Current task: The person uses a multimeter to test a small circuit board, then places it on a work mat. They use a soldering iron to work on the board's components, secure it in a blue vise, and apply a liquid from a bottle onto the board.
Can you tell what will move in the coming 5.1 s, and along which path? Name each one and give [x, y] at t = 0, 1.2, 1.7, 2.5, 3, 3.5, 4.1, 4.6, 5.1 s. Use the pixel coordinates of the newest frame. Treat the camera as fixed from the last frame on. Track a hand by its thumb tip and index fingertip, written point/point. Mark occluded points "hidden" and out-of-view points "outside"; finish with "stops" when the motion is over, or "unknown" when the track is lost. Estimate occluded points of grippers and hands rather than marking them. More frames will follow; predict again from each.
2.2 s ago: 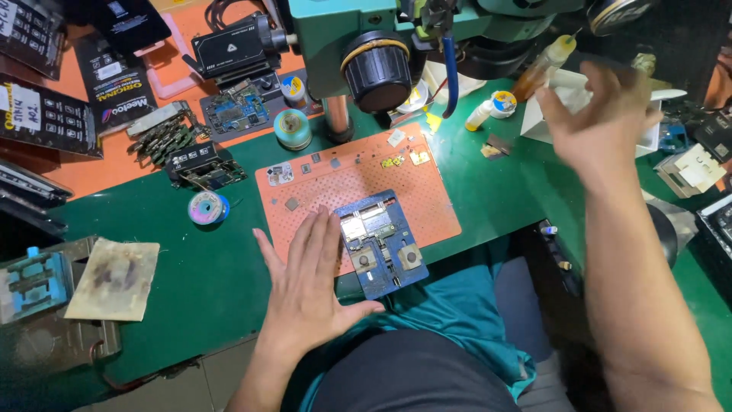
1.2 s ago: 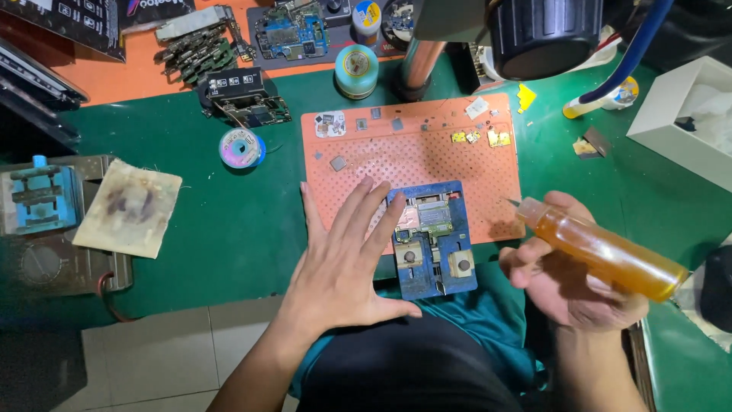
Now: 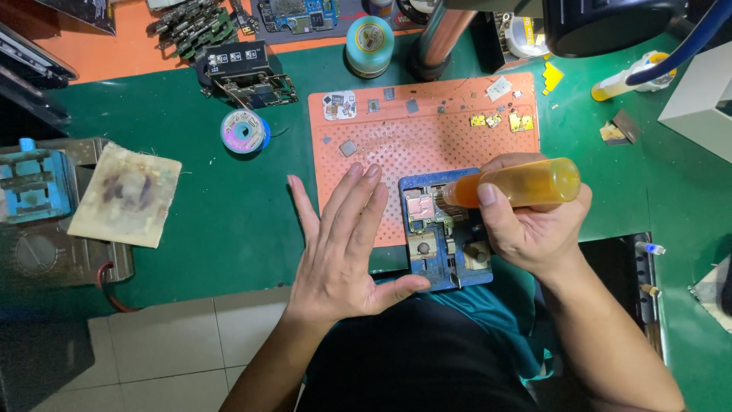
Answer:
needle-tip bottle of amber liquid: [515, 185] [518, 190] [528, 191] [550, 190] [551, 186] [550, 180] [535, 168] [518, 166] [508, 172]
right hand: [482, 182]/[483, 200] [486, 190]/[487, 203] [496, 188]/[496, 202] [521, 187]/[519, 191] [522, 181]/[520, 185] [519, 177]/[517, 183] [504, 166]/[506, 185] [486, 164]/[490, 192] [476, 171]/[478, 191]

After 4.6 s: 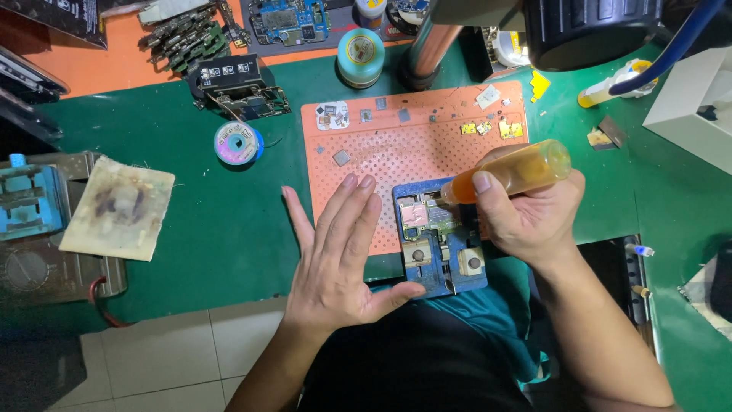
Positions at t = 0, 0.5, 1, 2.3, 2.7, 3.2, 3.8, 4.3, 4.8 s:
needle-tip bottle of amber liquid: [509, 174] [499, 181] [509, 186] [553, 223] [534, 212] [559, 211] [561, 224] [529, 218] [537, 218]
left hand: [427, 296]/[377, 198] [428, 294]/[377, 196] [428, 293]/[377, 198] [438, 294]/[422, 211] [434, 293]/[422, 213] [434, 295]/[421, 213] [438, 295]/[420, 207] [443, 295]/[417, 201] [440, 302]/[417, 204]
right hand: [477, 173]/[482, 199] [468, 180]/[471, 199] [478, 186]/[482, 202] [540, 222]/[528, 211] [513, 212]/[505, 201] [539, 210]/[532, 203] [541, 221]/[535, 209] [502, 218]/[502, 207] [509, 214]/[511, 208]

